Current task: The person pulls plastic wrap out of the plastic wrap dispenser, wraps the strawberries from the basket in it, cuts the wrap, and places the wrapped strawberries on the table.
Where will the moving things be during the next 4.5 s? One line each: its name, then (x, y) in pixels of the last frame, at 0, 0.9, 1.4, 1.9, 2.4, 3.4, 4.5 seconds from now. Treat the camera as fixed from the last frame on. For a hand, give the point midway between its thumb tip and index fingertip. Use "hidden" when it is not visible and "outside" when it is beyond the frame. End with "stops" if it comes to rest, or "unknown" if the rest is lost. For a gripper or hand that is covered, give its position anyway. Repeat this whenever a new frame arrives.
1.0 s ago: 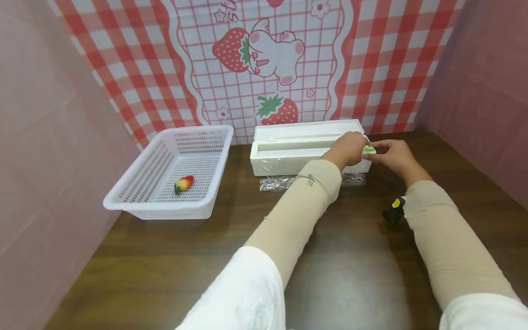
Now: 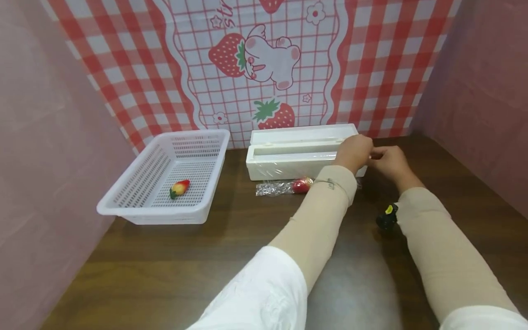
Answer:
left hand: (370, 155) (359, 151) (353, 152) (349, 153) (346, 153) (340, 154) (331, 156)

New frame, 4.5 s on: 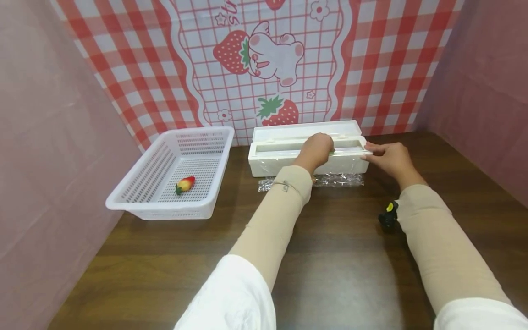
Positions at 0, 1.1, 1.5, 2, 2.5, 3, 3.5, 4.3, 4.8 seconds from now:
left hand: (335, 153) (322, 153) (318, 154) (316, 154) (314, 155) (312, 155) (310, 155) (305, 155) (301, 156)

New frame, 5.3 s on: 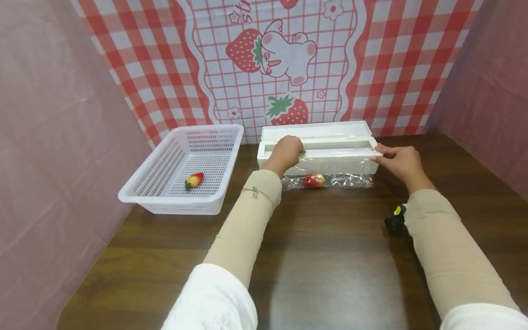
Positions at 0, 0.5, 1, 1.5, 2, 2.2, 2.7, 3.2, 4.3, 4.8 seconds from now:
left hand: (305, 155) (301, 155) (298, 155) (294, 155) (293, 156) (292, 156) (288, 156) (286, 156) (269, 156) (266, 157)

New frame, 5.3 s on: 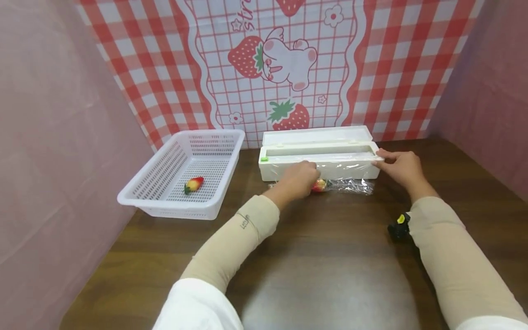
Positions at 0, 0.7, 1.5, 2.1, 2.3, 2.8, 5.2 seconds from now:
red and yellow strawberry: (318, 185) (324, 187) (328, 208) (327, 209) (326, 209) (327, 204) (321, 194)
sheet of clear plastic wrap: (329, 182) (332, 183) (337, 202) (332, 205) (330, 206) (329, 203) (323, 194)
left hand: (313, 180) (324, 187) (331, 209) (329, 208) (328, 207) (328, 200) (301, 197)

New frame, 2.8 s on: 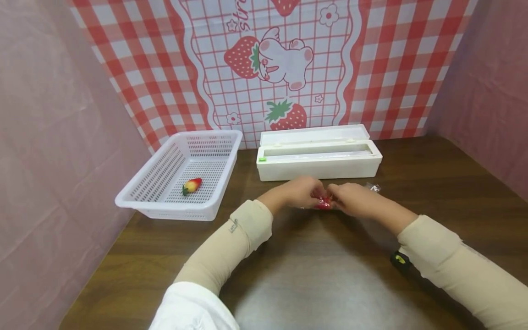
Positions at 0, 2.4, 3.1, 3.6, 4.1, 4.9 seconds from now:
red and yellow strawberry: (325, 204) (319, 193) (326, 192) (320, 193) (316, 193) (325, 179)
sheet of clear plastic wrap: (327, 203) (320, 193) (331, 192) (318, 194) (307, 194) (315, 179)
left hand: (326, 200) (299, 197) (330, 190) (324, 188) (311, 185) (308, 174)
right hand: (334, 201) (354, 192) (355, 189) (334, 190) (322, 193) (330, 183)

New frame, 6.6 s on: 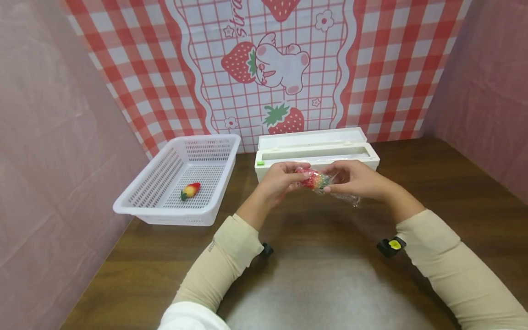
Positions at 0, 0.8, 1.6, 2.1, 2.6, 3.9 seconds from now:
red and yellow strawberry: (315, 181) (307, 170) (317, 174) (317, 176) (316, 174) (323, 172)
sheet of clear plastic wrap: (320, 182) (316, 171) (319, 173) (319, 174) (317, 174) (323, 172)
right hand: (326, 183) (333, 176) (328, 177) (326, 177) (330, 172) (341, 167)

